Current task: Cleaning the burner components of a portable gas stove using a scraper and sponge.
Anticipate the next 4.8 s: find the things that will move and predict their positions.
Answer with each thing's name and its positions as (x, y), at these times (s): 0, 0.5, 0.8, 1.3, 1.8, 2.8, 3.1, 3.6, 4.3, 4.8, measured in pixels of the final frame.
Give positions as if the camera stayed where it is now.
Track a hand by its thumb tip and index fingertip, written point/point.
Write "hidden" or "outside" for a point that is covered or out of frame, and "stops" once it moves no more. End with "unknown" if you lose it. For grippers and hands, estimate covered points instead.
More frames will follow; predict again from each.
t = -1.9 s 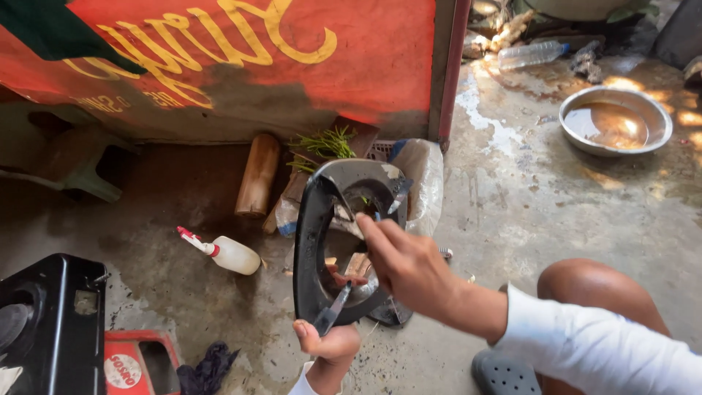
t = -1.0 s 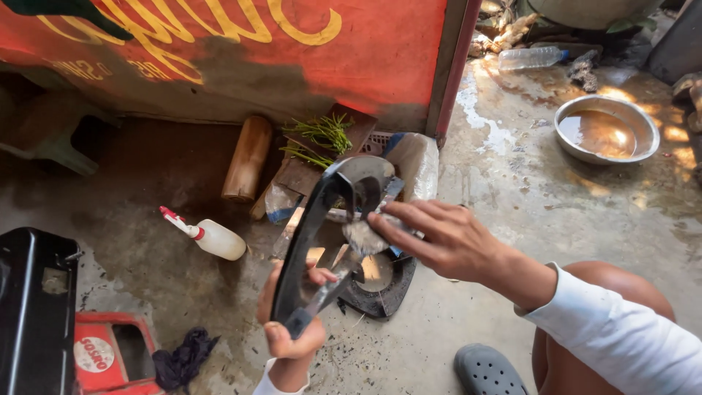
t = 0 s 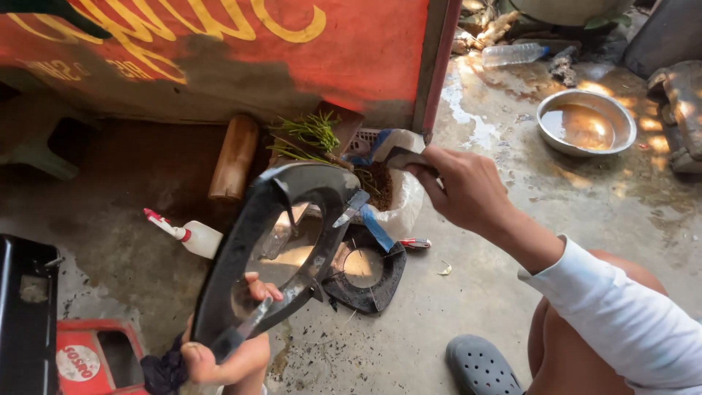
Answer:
black square stove pan support: (280, 258) (271, 261) (271, 256) (271, 258) (282, 263) (265, 164) (251, 164) (273, 185) (278, 191) (285, 198)
metal putty scraper: (408, 160) (386, 184) (394, 204) (381, 221) (385, 237) (367, 208) (348, 222) (357, 225) (304, 277) (297, 268)
left hand: (185, 344)/(242, 274) (162, 346)/(227, 273) (146, 325)/(224, 268) (156, 302)/(223, 257) (155, 283)/(228, 252) (226, 294)/(263, 190) (179, 281)/(241, 211) (182, 267)/(247, 223) (229, 298)/(261, 237) (234, 296)/(269, 240)
right hand: (413, 170)/(420, 167) (391, 194)/(408, 189) (400, 210)/(420, 202) (377, 229)/(393, 229) (381, 244)/(369, 227) (367, 197)/(357, 205) (348, 218)/(340, 224) (362, 240)/(365, 227) (315, 298)/(305, 282) (317, 291)/(309, 275)

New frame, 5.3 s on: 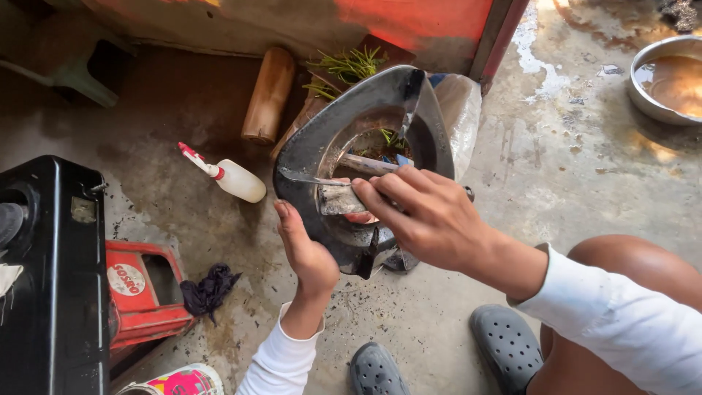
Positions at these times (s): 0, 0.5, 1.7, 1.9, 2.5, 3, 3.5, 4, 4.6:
black square stove pan support: (362, 165) (344, 162) (266, 117) (245, 125) (221, 136) (229, 145) (218, 138) (224, 134) (230, 126)
metal putty scraper: (351, 199) (347, 231) (362, 236) (351, 239) (355, 237) (364, 213) (353, 235) (358, 227) (353, 240)
left hand: (280, 207)/(319, 185) (246, 205)/(298, 180) (213, 212)/(263, 161) (217, 247)/(267, 178) (203, 261)/(257, 184) (186, 245)/(237, 177) (185, 255)/(232, 180) (205, 255)/(246, 174) (189, 255)/(238, 178)
right hand: (377, 217)/(355, 187) (378, 238)/(348, 212) (371, 259)/(365, 242) (364, 270)/(352, 237) (361, 257)/(354, 245) (364, 233)/(367, 242) (363, 260)/(361, 251) (367, 248)/(363, 239) (357, 258)/(357, 258)

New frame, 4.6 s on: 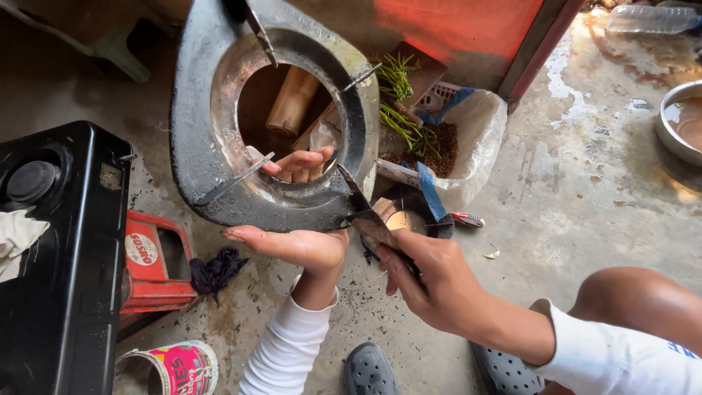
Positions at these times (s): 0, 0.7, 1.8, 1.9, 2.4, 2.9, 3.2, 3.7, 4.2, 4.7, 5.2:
black square stove pan support: (280, 112) (358, 131) (333, 142) (332, 142) (319, 134) (338, 143) (369, 157) (389, 166) (370, 169) (394, 169) (396, 161)
metal putty scraper: (384, 238) (385, 260) (374, 267) (373, 266) (374, 264) (367, 269) (365, 256) (370, 242) (369, 251) (385, 246) (385, 247)
left hand: (224, 234)/(278, 164) (258, 213)/(336, 157) (251, 206)/(320, 176) (248, 209)/(318, 176) (238, 214)/(311, 178) (253, 211)/(326, 179) (287, 221)/(359, 188) (296, 226)/(367, 192) (297, 230)/(369, 189) (314, 229)/(396, 205) (304, 212)/(388, 182)
right hand: (386, 256)/(385, 257) (385, 258)/(389, 281) (373, 260)/(383, 291) (370, 262)/(380, 292) (370, 257)/(374, 289) (362, 260)/(365, 285) (363, 247)/(363, 271) (370, 238)/(364, 262) (370, 244)/(365, 267) (382, 242)/(375, 260) (381, 235)/(378, 254)

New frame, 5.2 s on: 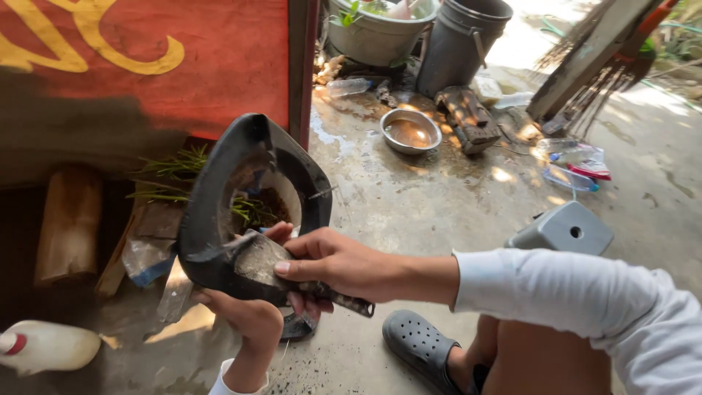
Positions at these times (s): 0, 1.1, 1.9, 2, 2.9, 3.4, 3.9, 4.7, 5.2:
black square stove pan support: (256, 206) (325, 193) (386, 139) (389, 132) (426, 105) (420, 126) (414, 134) (409, 122) (421, 121)
metal putty scraper: (285, 272) hidden (394, 114) (385, 106) (444, 105) (459, 179) (488, 178) (465, 210) (465, 210)
rusty curved sickle: hidden hidden (470, 125) (470, 125) (470, 125) (470, 125) (470, 125) (465, 134) (525, 146)
left hand: (187, 290)/(255, 231) (282, 191)/(322, 195) (371, 127)/(388, 131) (376, 118)/(391, 123) (418, 64)/(425, 87) (401, 91)/(418, 106) (393, 103)/(410, 116) (394, 100)/(407, 111) (408, 97)/(420, 109)
right hand: (277, 263)/(281, 284) (407, 207)/(406, 203) (419, 95)/(420, 100) (416, 86)/(417, 90) (463, 85)/(467, 90) (476, 151)/(475, 153) (495, 153)/(496, 153) (486, 141)/(486, 141) (528, 156)/(530, 158)

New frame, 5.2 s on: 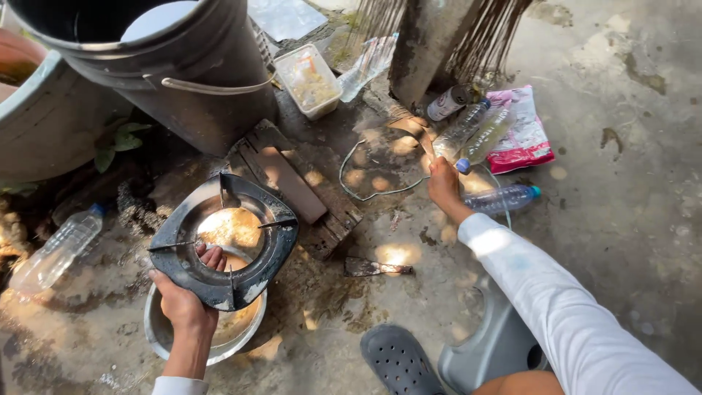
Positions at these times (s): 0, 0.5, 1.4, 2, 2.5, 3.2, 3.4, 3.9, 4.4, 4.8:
black square stove pan support: (224, 240) (227, 241) (260, 226) (297, 192) stops
brown rectangular sharpening stone: (293, 184) (293, 184) (320, 145) (379, 169) (379, 172) stops
rusty curved sickle: (420, 129) (414, 134) (403, 138) stops
small dark scouring sponge: hidden hidden hidden hidden hidden hidden hidden hidden (226, 202) (261, 236)
left hand: (149, 272)/(201, 246) (148, 270)/(202, 245) (177, 249)/(222, 231) (230, 203)/(251, 221) (170, 242)/(189, 250) (128, 340)/(118, 333) (158, 319)/(145, 313) (205, 288)/(208, 292) (237, 213)/(236, 209) (259, 241)/(258, 223)
right hand: (431, 165)/(434, 166) (425, 167)/(434, 164) (325, 175)/(341, 165) (382, 192)/(395, 176) (329, 171)/(333, 164) (234, 307)/(233, 297) (239, 303)/(242, 294) (278, 269)/(282, 270) (304, 196)/(306, 200) (323, 169)/(325, 167)

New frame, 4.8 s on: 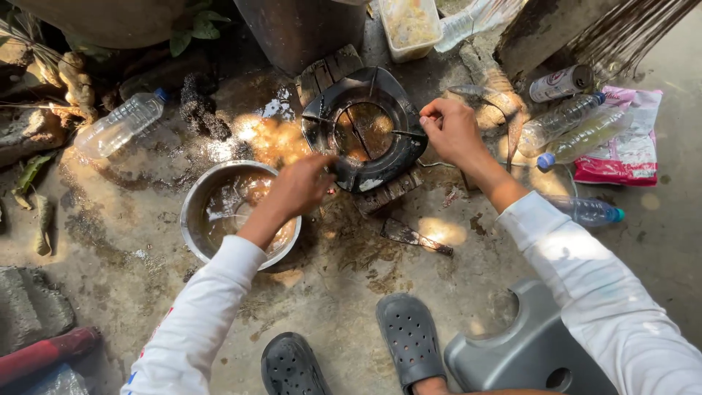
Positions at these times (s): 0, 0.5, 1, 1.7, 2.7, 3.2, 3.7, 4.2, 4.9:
black square stove pan support: (364, 129) (362, 125) (358, 122) (358, 122) (355, 130) (365, 128) (366, 111) (361, 116) (338, 134)
small dark scouring sponge: (332, 170) (248, 204) (257, 214) (342, 151) (361, 112) (342, 108) (324, 122) (351, 127) hidden
left hand: (330, 174)/(333, 155) (253, 204)/(246, 197) (253, 195)/(258, 208) (358, 162)/(361, 128) (381, 112)/(368, 98) (357, 107)/(348, 95) (342, 121)/(331, 113) (364, 128)/(360, 113) (372, 157)/(367, 141)
right hand: (423, 117)/(424, 115) (423, 121)/(425, 119) (413, 144)/(417, 141) (415, 144)/(420, 137) (407, 79)/(402, 90) (387, 79)/(386, 79) (341, 111)/(340, 102) (378, 152)/(377, 129) (395, 199)/(398, 194)

